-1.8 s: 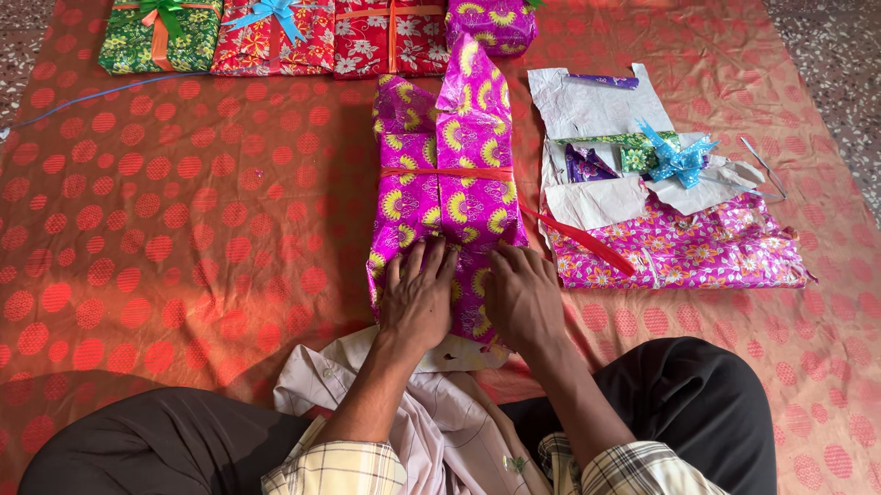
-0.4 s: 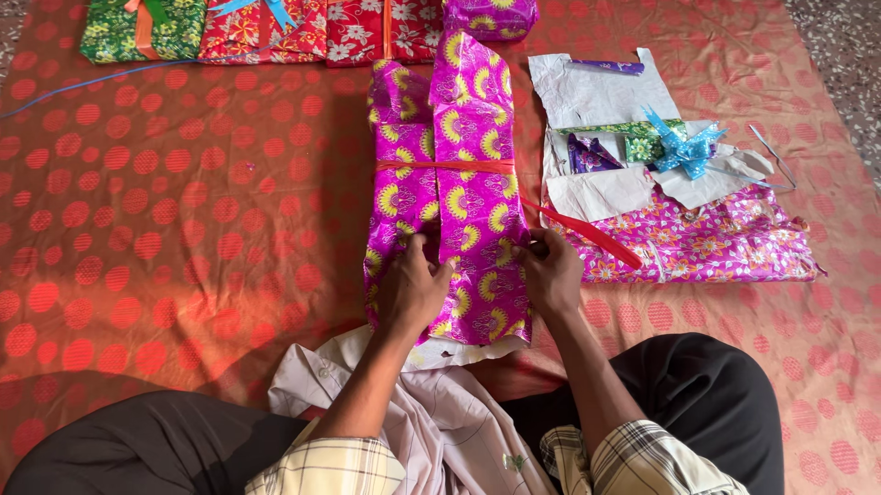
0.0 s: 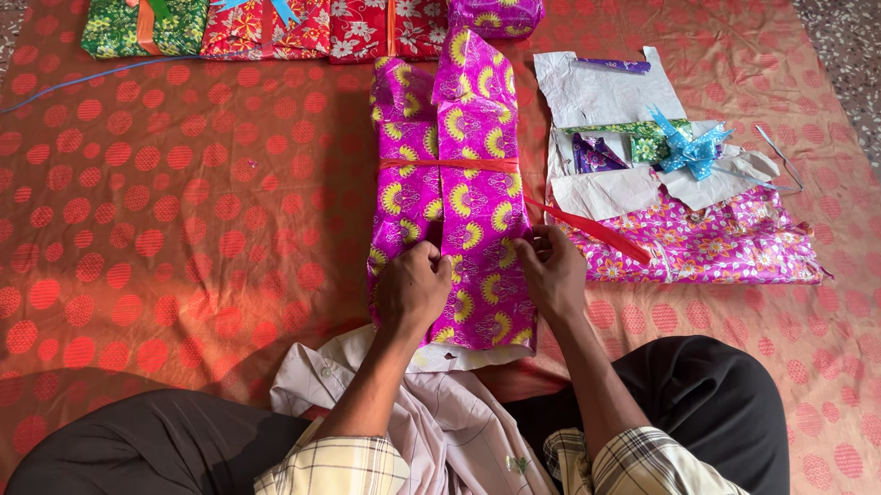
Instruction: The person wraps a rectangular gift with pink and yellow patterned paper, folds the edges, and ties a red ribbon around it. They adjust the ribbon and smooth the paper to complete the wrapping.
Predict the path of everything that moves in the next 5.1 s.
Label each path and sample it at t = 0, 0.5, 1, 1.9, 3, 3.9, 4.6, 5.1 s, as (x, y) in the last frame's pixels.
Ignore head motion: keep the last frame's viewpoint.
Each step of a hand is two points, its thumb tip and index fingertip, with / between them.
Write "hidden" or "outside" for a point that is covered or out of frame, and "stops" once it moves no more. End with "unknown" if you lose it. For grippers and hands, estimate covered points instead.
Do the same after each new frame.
left hand: (448, 259)/(441, 262) (443, 257)/(437, 262) (390, 232)/(366, 233) (389, 259)/(372, 253) (381, 277)/(363, 251) (395, 258)/(381, 246) (396, 251)/(389, 255) (385, 221)/(375, 220)
right hand: (522, 244)/(531, 237) (520, 242)/(533, 233) (512, 251)/(543, 226) (512, 249)/(533, 233) (429, 340)/(425, 299) (408, 374)/(404, 347) (414, 360)/(403, 322) (421, 361)/(412, 319)

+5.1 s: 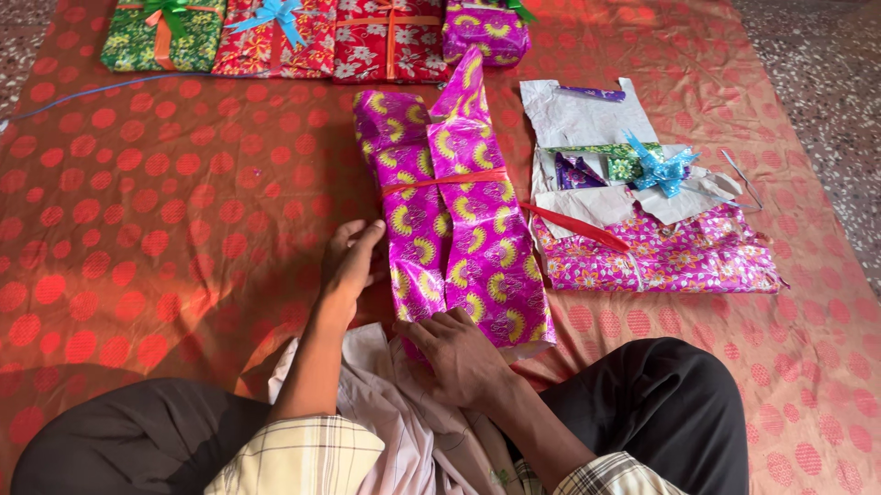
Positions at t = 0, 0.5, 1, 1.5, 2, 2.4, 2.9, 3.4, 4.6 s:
pink and yellow wrapped gift with red ribbon: (456, 217) (454, 221) (445, 208) (464, 172) (510, 161) (523, 150) (429, 194) (440, 216) (416, 205)
left hand: (380, 227)/(371, 226) (390, 214)/(384, 226) (399, 225)/(396, 229) (428, 233)/(436, 230) (501, 276)/(502, 285) (382, 204)/(355, 167) (359, 195)/(353, 167) (361, 215)/(355, 200) (318, 160)/(313, 152)
right hand: (413, 362)/(405, 321) (494, 233)/(527, 205) (491, 253)/(495, 236) (471, 263)/(471, 245) (520, 228)/(532, 206) (548, 227)/(554, 180) (498, 239)/(500, 167) (497, 201)/(498, 183) (388, 295)/(386, 237)

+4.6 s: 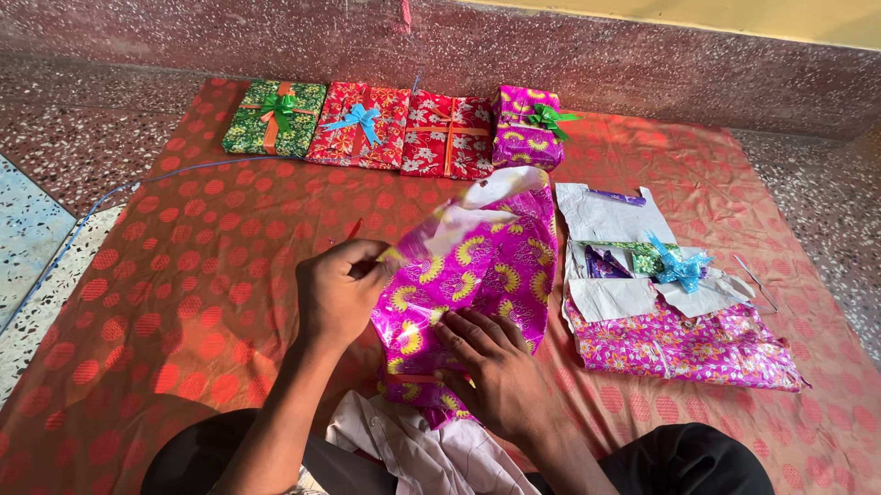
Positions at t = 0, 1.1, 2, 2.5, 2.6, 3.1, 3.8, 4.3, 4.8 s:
pink and yellow wrapped gift with red ribbon: (468, 296) (462, 309) (471, 309) (467, 306) (466, 308) (470, 318) (467, 313) stops
left hand: (394, 255)/(391, 248) (421, 328)/(405, 286) (423, 326)/(415, 300) (423, 330)/(414, 315) (421, 337)/(411, 317) (411, 340)/(408, 315) (397, 332)/(405, 318) (406, 340)/(400, 324) (398, 321)/(398, 312)
right hand: (437, 372)/(439, 321) (461, 268)/(496, 220) (508, 242)/(519, 212) (462, 323)/(450, 305) (469, 331)/(460, 313) (472, 351)/(465, 337) (467, 324)/(461, 316) (475, 347)/(466, 334) (474, 338)/(462, 326)

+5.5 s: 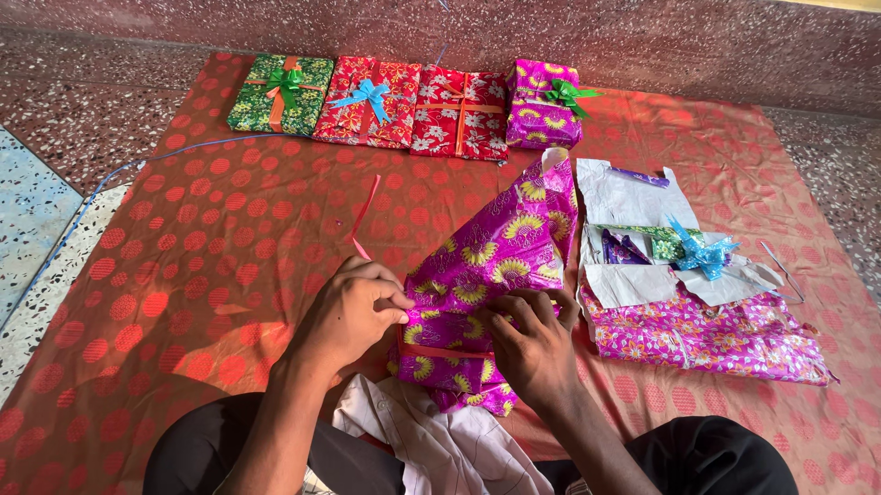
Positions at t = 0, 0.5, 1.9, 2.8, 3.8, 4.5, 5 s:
pink and yellow wrapped gift with red ribbon: (478, 296) (479, 298) (483, 307) (486, 331) stops
left hand: (406, 316)/(404, 306) (445, 288)/(439, 257) (460, 299)/(430, 249) (452, 313)/(441, 309) (459, 318)/(449, 306) (458, 316)/(456, 293) (461, 307)/(458, 291)
right hand: (491, 326)/(478, 312) (486, 340)/(472, 319) (497, 358)/(489, 337) (556, 321)/(559, 292) (575, 317)/(591, 297) (575, 305)/(570, 301) (594, 285)/(591, 270)

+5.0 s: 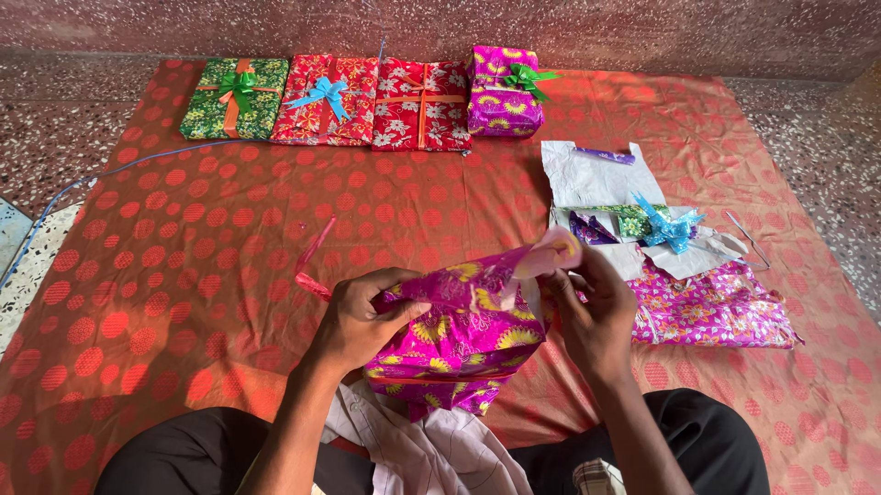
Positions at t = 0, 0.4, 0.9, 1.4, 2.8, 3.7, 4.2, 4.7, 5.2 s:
pink and yellow wrapped gift with red ribbon: (457, 327) (460, 320) (460, 322) (462, 321) (470, 317) (448, 329) (457, 313) (475, 300) (465, 290)
left hand: (426, 305)/(423, 289) (426, 301)/(427, 283) (426, 300)/(426, 290) (431, 292)/(416, 270) (435, 298)/(418, 251) (431, 295)/(422, 273) (440, 271)/(438, 252) (454, 307)/(427, 269) (526, 371)/(531, 360)
right hand: (557, 271)/(554, 256) (559, 245)/(554, 227) (567, 232)/(556, 228) (511, 311)/(541, 247) (514, 313)/(515, 288) (503, 310)/(508, 295) (518, 308)/(513, 295) (524, 304)/(528, 277) (541, 294)/(528, 284)

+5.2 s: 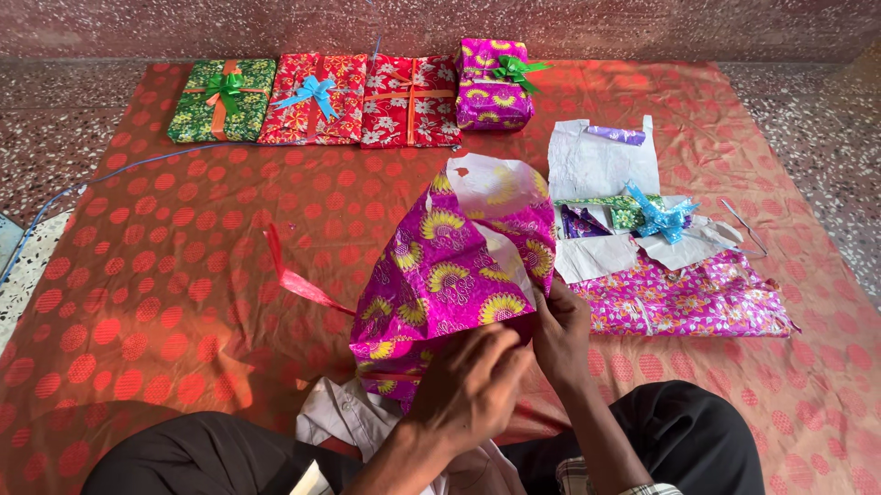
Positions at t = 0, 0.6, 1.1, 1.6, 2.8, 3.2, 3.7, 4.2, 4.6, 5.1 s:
left hand: (515, 366)/(519, 355) (509, 354)/(502, 316) (484, 327)/(480, 309) (490, 335)/(492, 308) (389, 286)/(354, 244) (405, 305)/(398, 263) (413, 300)/(394, 251) (366, 274)/(379, 243) (392, 298)/(355, 242) (393, 297)/(375, 269)
right hand: (532, 288)/(519, 278) (565, 283)/(516, 273) (547, 288)/(504, 288) (533, 296)/(510, 284) (512, 308)/(502, 297) (508, 306)/(502, 291) (507, 298)/(513, 284) (528, 300)/(524, 269) (493, 342)/(510, 278) (504, 322)/(505, 315)

